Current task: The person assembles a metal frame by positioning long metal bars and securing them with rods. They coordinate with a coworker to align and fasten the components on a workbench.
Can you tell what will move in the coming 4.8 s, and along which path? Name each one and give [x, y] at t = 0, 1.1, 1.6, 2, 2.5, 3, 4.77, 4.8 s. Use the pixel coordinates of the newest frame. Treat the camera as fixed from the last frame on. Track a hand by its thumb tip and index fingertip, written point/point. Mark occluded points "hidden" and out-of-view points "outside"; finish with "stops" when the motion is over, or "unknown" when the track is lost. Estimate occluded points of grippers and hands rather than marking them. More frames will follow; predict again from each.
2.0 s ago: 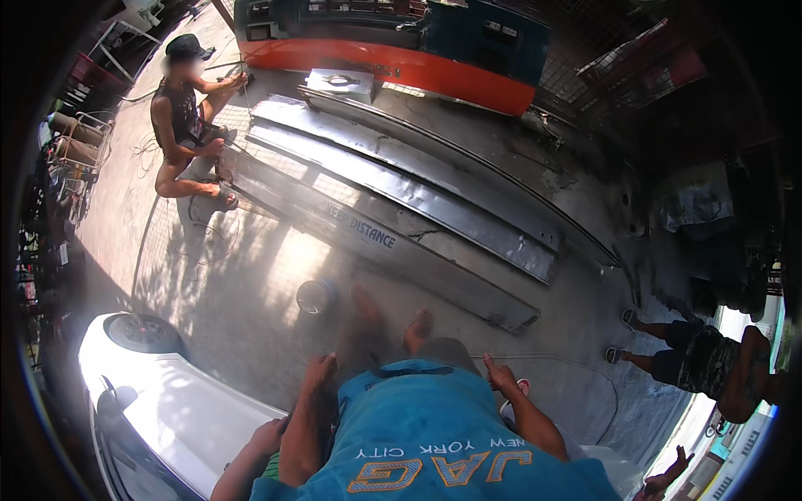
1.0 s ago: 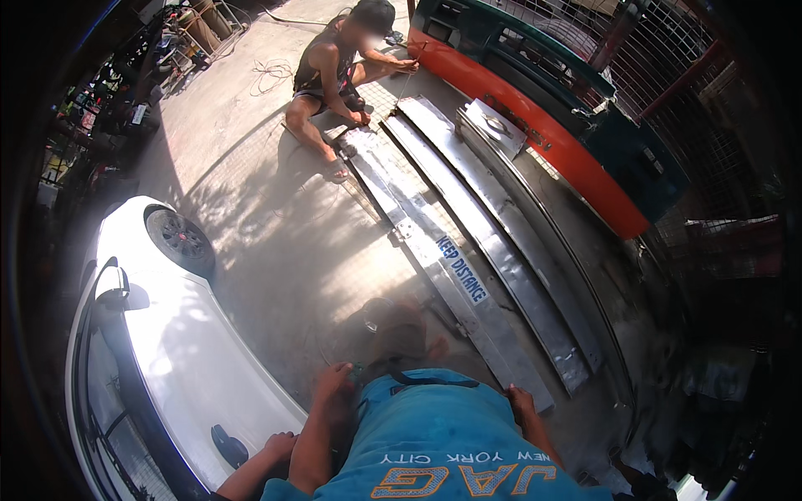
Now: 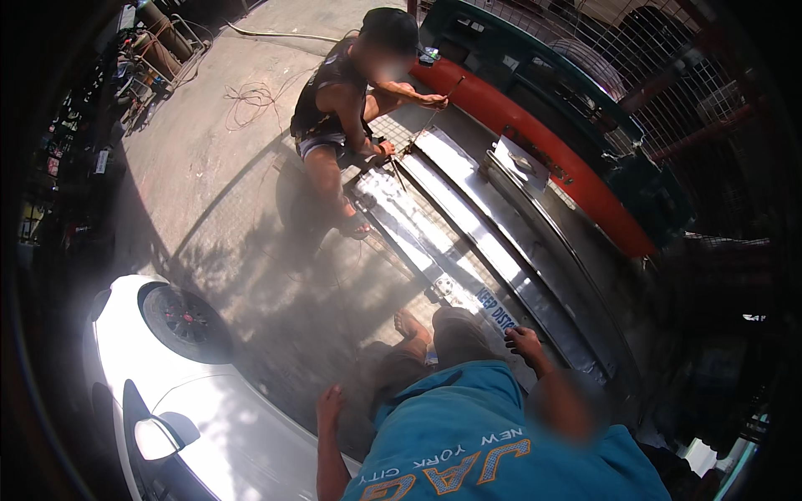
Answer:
left hand: [338, 388]/[338, 387] [262, 303]/[264, 304] [259, 273]/[261, 274] [296, 265]/[295, 266] [372, 285]/[366, 279] [402, 293]/[398, 286] [421, 264]/[430, 248] [423, 261]/[430, 245]
right hand: [508, 330]/[506, 334] [413, 288]/[413, 291] [378, 367]/[379, 368] [396, 391]/[394, 391] [411, 387]/[415, 390] [397, 400]/[396, 401] [466, 280]/[468, 275] [476, 282]/[479, 276]

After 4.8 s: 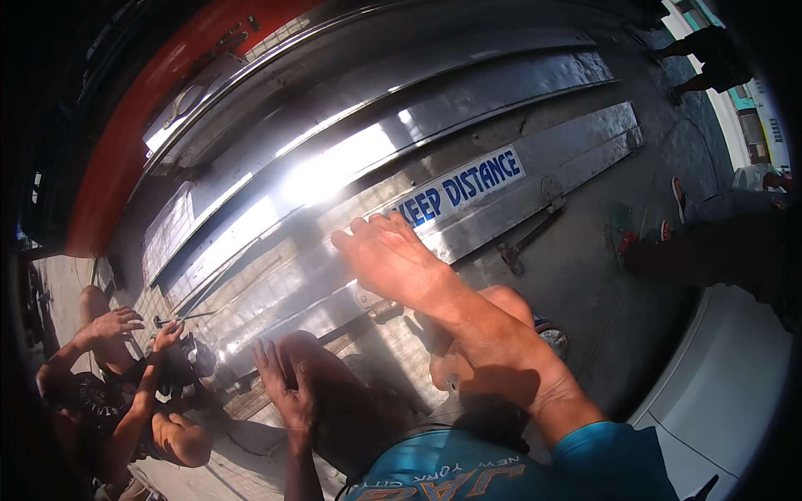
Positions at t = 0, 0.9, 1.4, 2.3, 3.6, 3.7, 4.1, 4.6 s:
left hand: [301, 364]/[268, 343] [288, 272]/[277, 269] [291, 270]/[277, 262] [290, 255]/[270, 239] [169, 191]/[180, 204] [173, 194]/[180, 206] [184, 208]/[176, 201] [181, 226]/[157, 206]
right hand: [361, 257]/[348, 245] [438, 325]/[449, 309] [440, 330]/[449, 312] [439, 322]/[441, 296] [422, 318]/[434, 302] [423, 317]/[435, 302] [416, 316]/[417, 284] [401, 308]/[400, 279]

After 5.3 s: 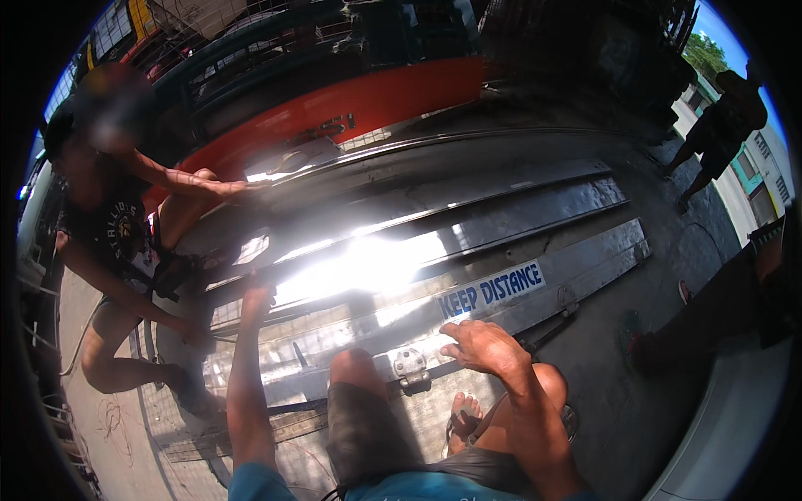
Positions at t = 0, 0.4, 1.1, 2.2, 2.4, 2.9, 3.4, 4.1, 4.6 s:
long stainless steel channel panel: [407, 163] [407, 163] [407, 163] [407, 163] [407, 163] [407, 163] [441, 163] [450, 185] [450, 192]
left hand: [271, 290]/[253, 268] [317, 345]/[308, 331] [326, 348]/[316, 338] [325, 263]/[318, 241] [311, 231]/[308, 207] [317, 175]/[321, 151] [340, 173]/[340, 169] [352, 213]/[359, 201] [357, 237]/[357, 215]
right hand: [446, 349]/[449, 332] [449, 352]/[454, 337] [437, 351]/[440, 337] [396, 282]/[389, 279] [384, 289]/[383, 284] [407, 310]/[413, 301] [443, 325]/[452, 318] [435, 330]/[444, 317] [434, 330]/[440, 317]

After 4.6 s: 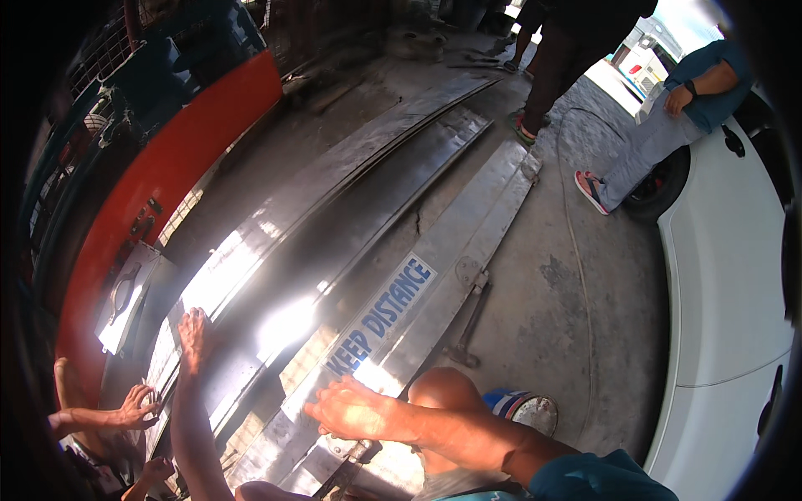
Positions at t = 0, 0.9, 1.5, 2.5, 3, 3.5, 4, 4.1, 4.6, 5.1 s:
long stainless steel channel panel: [282, 219] [252, 254] [252, 254] [273, 239] [259, 251] [297, 274] [314, 268] stops
left hand: [214, 336]/[199, 313] [285, 412]/[260, 378] [222, 363]/[210, 359] [217, 340]/[207, 329] [215, 374]/[209, 358] [269, 411]/[262, 397] [277, 410]/[274, 383] [282, 418]/[266, 388] [227, 388]/[210, 378] [219, 400]/[206, 402]
right hand: [328, 428]/[325, 409] [310, 388]/[307, 373] [317, 400]/[312, 384] [328, 433]/[324, 419] [356, 486]/[331, 460] [420, 377]/[411, 357] [407, 374]/[405, 363] [400, 379]/[397, 367] [350, 361]/[345, 345] [317, 341]/[309, 304]

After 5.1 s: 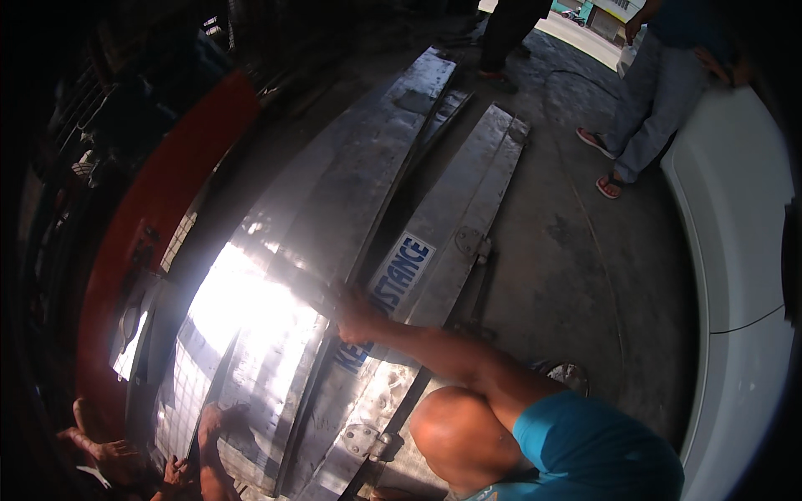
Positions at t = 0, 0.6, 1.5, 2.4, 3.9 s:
long stainless steel channel panel: [313, 263] [319, 284] [318, 282] [334, 255] [308, 310]
left hand: [236, 408]/[225, 412] [258, 448]/[228, 440] [263, 449]/[230, 438] [248, 424]/[234, 418] [268, 500]/[267, 495]
right hand: [326, 335]/[313, 299] [343, 347]/[331, 305] [344, 345]/[334, 305] [342, 347]/[326, 309] [347, 357]/[327, 330]

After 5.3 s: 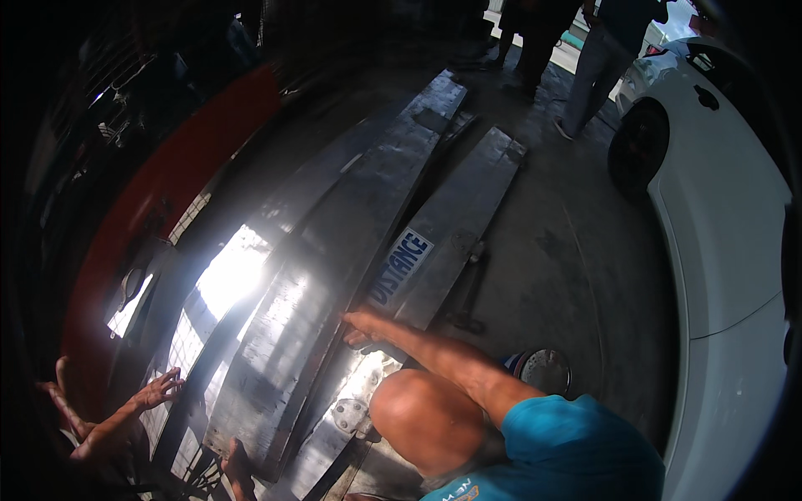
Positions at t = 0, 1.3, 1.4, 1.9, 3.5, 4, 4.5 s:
long stainless steel channel panel: [338, 257] [315, 239] [309, 231] [153, 149] hidden hidden hidden
left hand: [229, 442]/[238, 445] [158, 466]/[159, 451] [161, 497]/[162, 481] unknown
right hand: [338, 312]/[345, 316] [346, 255]/[318, 233] [350, 259]/[319, 233] [277, 224]/[165, 160] unknown

